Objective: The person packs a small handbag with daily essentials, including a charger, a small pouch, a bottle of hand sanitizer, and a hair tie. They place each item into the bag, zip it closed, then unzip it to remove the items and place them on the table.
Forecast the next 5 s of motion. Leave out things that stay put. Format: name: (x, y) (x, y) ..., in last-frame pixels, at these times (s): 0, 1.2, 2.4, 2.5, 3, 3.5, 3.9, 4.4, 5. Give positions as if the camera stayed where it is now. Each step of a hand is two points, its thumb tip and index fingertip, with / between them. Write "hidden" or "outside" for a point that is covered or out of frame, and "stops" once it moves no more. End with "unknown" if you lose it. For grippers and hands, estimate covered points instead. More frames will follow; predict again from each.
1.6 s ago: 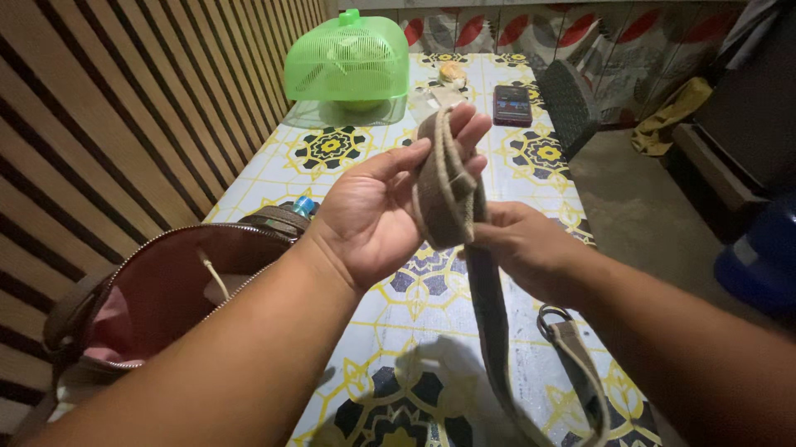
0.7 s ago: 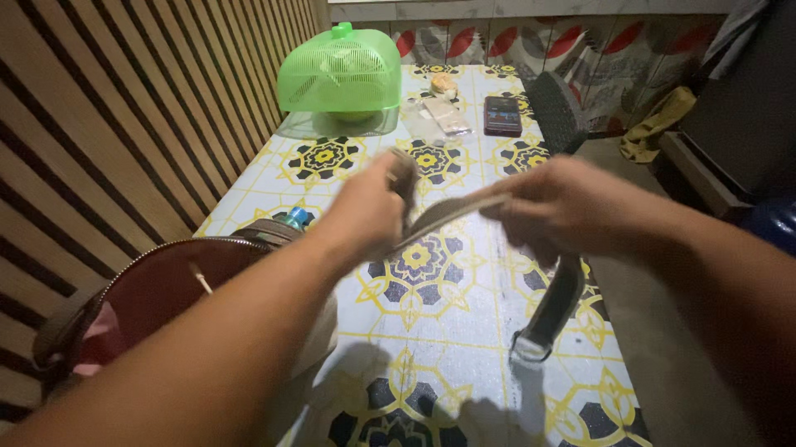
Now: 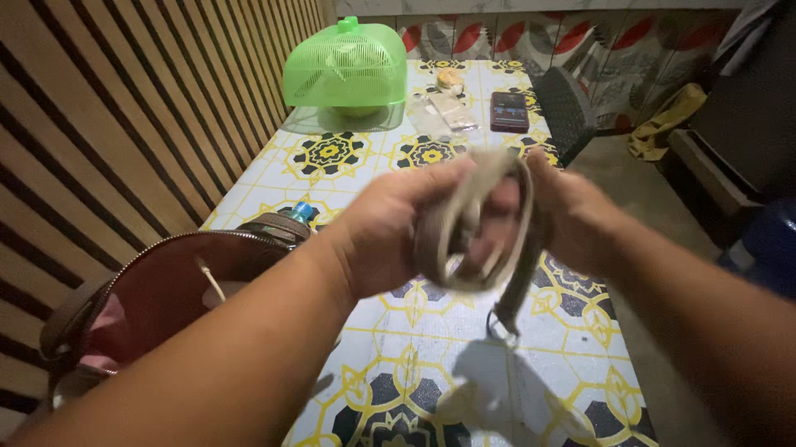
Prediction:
brown canvas belt with ring buckle: (479, 223) (434, 232) (120, 278) (130, 291) (162, 314) (191, 336) stops
cream handbag with brown trim: (168, 304) (168, 304) (211, 345) (209, 344) (231, 336) (258, 317) stops
green sanitizer bottle with blue cap: (298, 215) (298, 215) (298, 215) (298, 215) (298, 215) (298, 215) (286, 224) (306, 170) (394, 149)
left hand: (454, 165)/(495, 179) (429, 196)/(453, 206) (62, 324)/(107, 271) (65, 325)/(104, 268) (93, 294)/(119, 258) (267, 184)/(260, 188) (304, 207)/(295, 201) (308, 211)/(306, 194) (152, 152)/(165, 160)
right hand: (524, 157)/(496, 182) (456, 213)/(453, 224) (177, 324)/(166, 293) (190, 326)/(173, 319) (152, 330)/(152, 316) (301, 221)/(294, 223) (374, 219)/(367, 221) (375, 176)/(381, 163) (446, 122)/(438, 136)

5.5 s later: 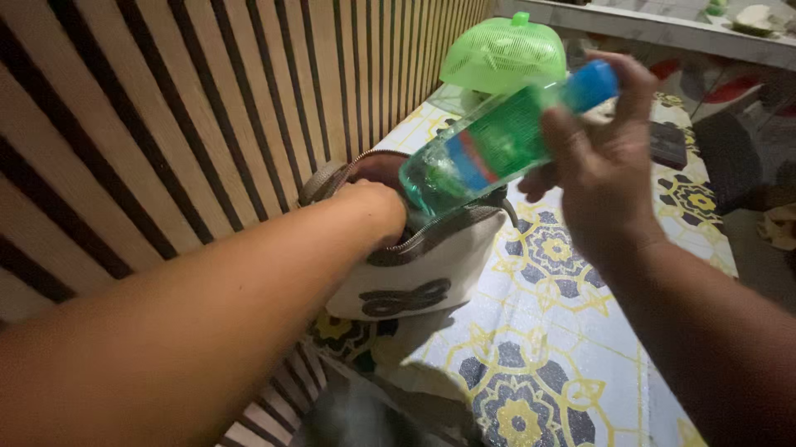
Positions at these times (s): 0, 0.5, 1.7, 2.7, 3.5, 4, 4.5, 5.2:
cream handbag with brown trim: (417, 261) (403, 273) (372, 266) (367, 260) (362, 265) (384, 254) (379, 235) (385, 228)
green sanitizer bottle with blue cap: (498, 143) (398, 164) (350, 215) (373, 220) (372, 228) (390, 214) hidden hidden
left hand: (379, 240)/(383, 225) (382, 248)/(393, 251) (332, 171)/(326, 161) (324, 180)/(324, 166) (324, 187)/(323, 172) (339, 187)/(331, 157) (480, 230)/(462, 206) (486, 236)/(486, 211)
right hand: (552, 111)/(592, 68) (425, 163)/(443, 103) (399, 213)/(403, 173) (410, 215)/(394, 197) (428, 222)/(400, 202) (505, 161)/(498, 142) (508, 197)/(501, 202) (516, 199)/(506, 198)

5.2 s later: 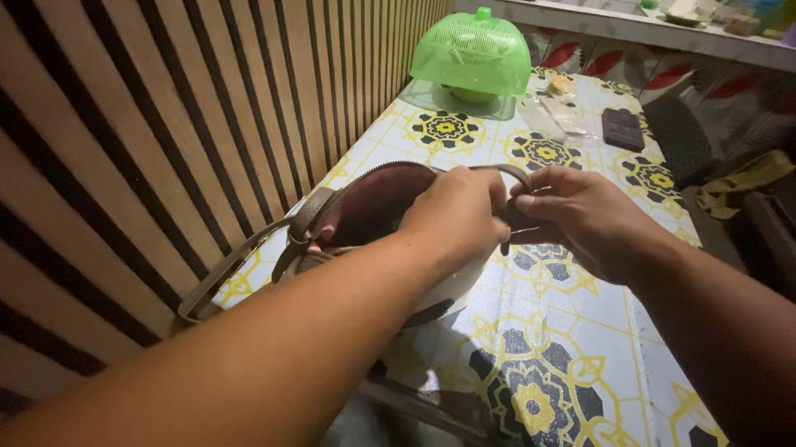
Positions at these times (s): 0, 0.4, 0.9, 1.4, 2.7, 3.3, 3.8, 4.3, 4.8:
cream handbag with brown trim: (392, 236) (389, 242) (432, 263) (417, 266) (390, 271) (386, 265) (400, 265) (410, 261) (408, 259)
left hand: (501, 236)/(497, 210) (511, 221)/(502, 210) (517, 213)/(518, 242) (495, 202)/(466, 207) (313, 212)/(290, 209) (314, 217)/(290, 210) (316, 217)/(298, 212) stops
right hand: (523, 195)/(511, 195) (525, 203)/(516, 197) (543, 214)/(537, 208) (530, 190)/(528, 184) (474, 197)/(464, 188) (472, 200)/(458, 192) (480, 183)/(470, 166) (477, 194)/(464, 182) (475, 195)/(464, 184)

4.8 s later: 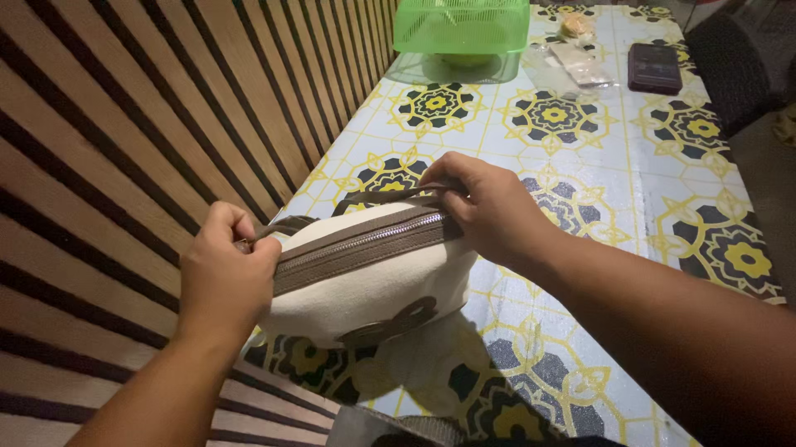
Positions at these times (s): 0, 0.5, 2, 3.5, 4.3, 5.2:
cream handbag with brown trim: (371, 276) (370, 275) (372, 268) (338, 280) (353, 277) (356, 276)
left hand: (266, 239)/(247, 239) (264, 238)/(241, 235) (253, 243)/(211, 279) (214, 240)/(214, 273) (236, 271)/(211, 267) (252, 282)/(214, 286)
right hand: (441, 196)/(429, 184) (444, 197)/(430, 187) (441, 177)/(454, 179) (244, 317)/(252, 260) (257, 284)/(262, 265) (259, 285)/(275, 269)

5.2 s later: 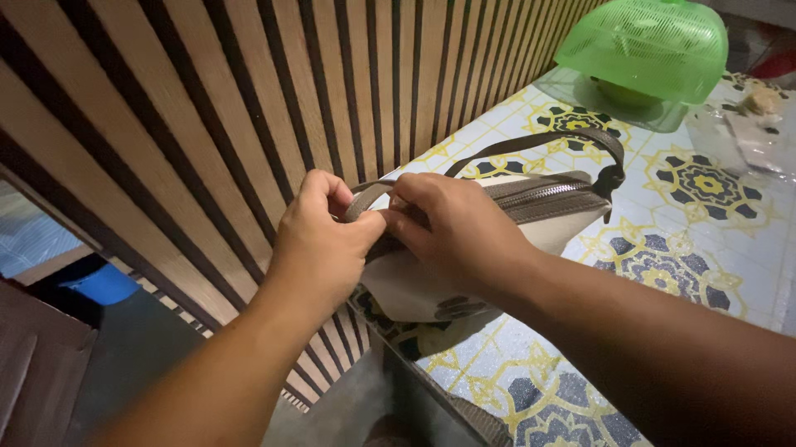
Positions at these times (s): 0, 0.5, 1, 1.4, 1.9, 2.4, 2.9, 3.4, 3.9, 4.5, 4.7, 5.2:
cream handbag with brown trim: (473, 248) (470, 247) (470, 250) (469, 250) (473, 247) (472, 247) (473, 247) (464, 253) (464, 252) (471, 248) (469, 250) (460, 259)
left hand: (379, 214)/(346, 205) (376, 216)/(349, 219) (374, 217)/(351, 215) (374, 217)/(351, 212) (378, 213)/(347, 203) (367, 206)/(347, 197) (370, 212)/(355, 205) (367, 207)/(354, 201) (372, 202)/(358, 193) (372, 192)/(367, 151) (429, 205)/(429, 191) (405, 158)/(420, 157)
right hand: (387, 219)/(403, 212) (387, 218)/(400, 213) (385, 220)/(399, 217) (387, 222)/(400, 219) (387, 215)/(398, 211) (390, 211)/(401, 206) (391, 215)/(410, 212) (412, 203)/(438, 206) (432, 195)/(460, 195) (605, 174)/(625, 140) (524, 201)/(515, 187) (525, 305)/(500, 292)

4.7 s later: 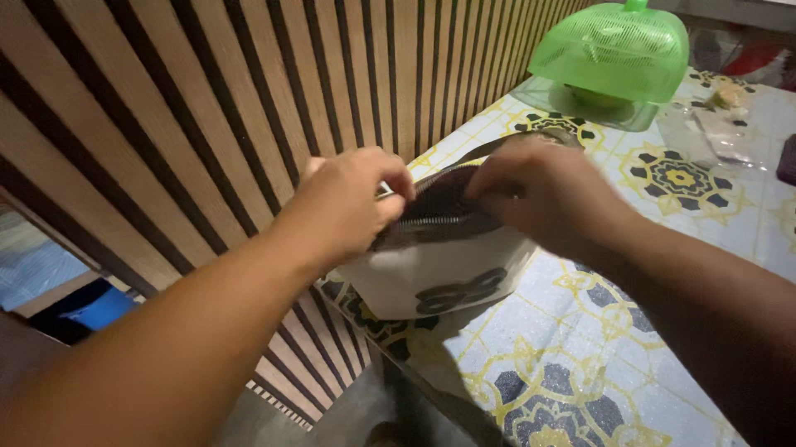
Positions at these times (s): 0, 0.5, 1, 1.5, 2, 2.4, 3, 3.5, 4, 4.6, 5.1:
brown canvas belt with ring buckle: hidden (430, 235) (430, 235) (430, 235) (430, 235) (430, 235) (430, 235) (418, 217) (407, 198) (592, 181) (551, 224)
cream handbag with brown trim: (442, 248) (431, 257) (441, 268) (445, 260) (420, 240) (422, 232) (425, 229) (414, 238) (407, 238) (418, 233) (416, 231)
green sanitizer bottle with blue cap: hidden (442, 220) (445, 213) (449, 205) (528, 85) (522, 121) (476, 118) stops
left hand: (402, 209)/(401, 196) (378, 167)/(392, 165) (388, 181)/(409, 169) (382, 175)/(404, 167) (358, 163)/(382, 159) (358, 177)/(384, 171) (367, 172)/(389, 170) (372, 165)/(389, 161) (371, 157)/(386, 151) (365, 169)/(388, 164) (367, 169)/(388, 163)
right hand: (489, 200)/(481, 187) (489, 294)/(468, 284) (442, 249)/(419, 227) (496, 225)/(480, 191) (561, 100)/(566, 90) (534, 126)/(561, 91) (500, 135)/(522, 83) (434, 229)/(393, 219) (437, 228)/(425, 198) (575, 212)/(612, 173) (511, 110)/(502, 113)

